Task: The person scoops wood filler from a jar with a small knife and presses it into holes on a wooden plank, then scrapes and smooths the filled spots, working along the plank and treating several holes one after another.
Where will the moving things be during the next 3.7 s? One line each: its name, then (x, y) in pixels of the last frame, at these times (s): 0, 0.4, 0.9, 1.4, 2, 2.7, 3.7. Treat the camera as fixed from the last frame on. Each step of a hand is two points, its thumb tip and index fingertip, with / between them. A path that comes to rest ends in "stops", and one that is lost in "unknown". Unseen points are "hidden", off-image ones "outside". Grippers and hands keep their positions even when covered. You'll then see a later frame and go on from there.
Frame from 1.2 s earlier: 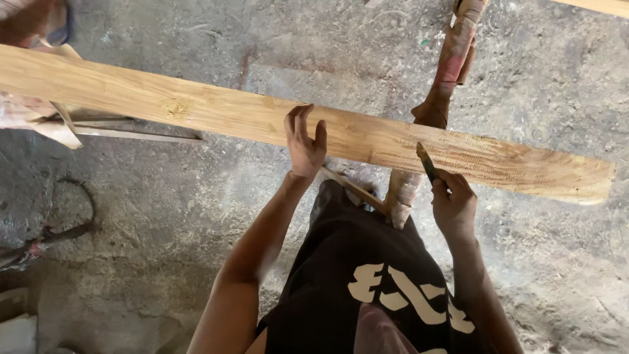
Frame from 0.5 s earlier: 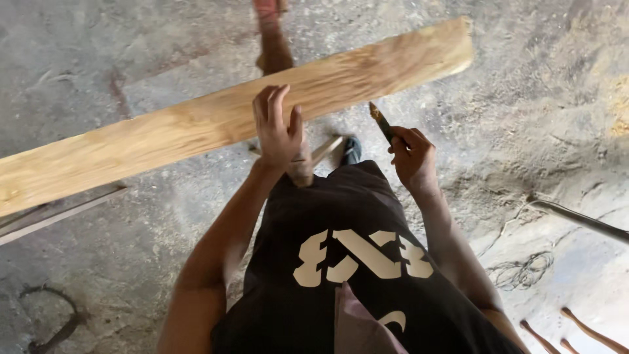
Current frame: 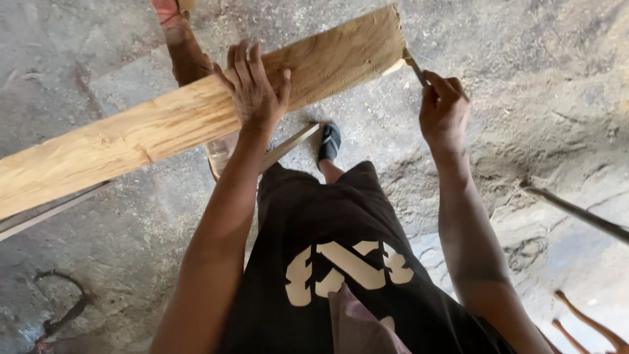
small putty knife: (417, 71) (420, 45) (436, 32) (406, 29) (410, 16) (421, 34) (410, 43)
left hand: (290, 60)/(254, 29) (285, 64)/(253, 36) (285, 68)/(253, 40) (286, 66)/(253, 38) (287, 65)/(255, 38) (284, 69)/(252, 41) (283, 69)/(252, 43)
right hand: (426, 77)/(424, 68) (418, 35)/(411, 22) (438, 23)/(421, 17) (416, 24)/(399, 26) (423, 15)/(408, 12) (427, 37)/(416, 31) (422, 43)/(408, 35)

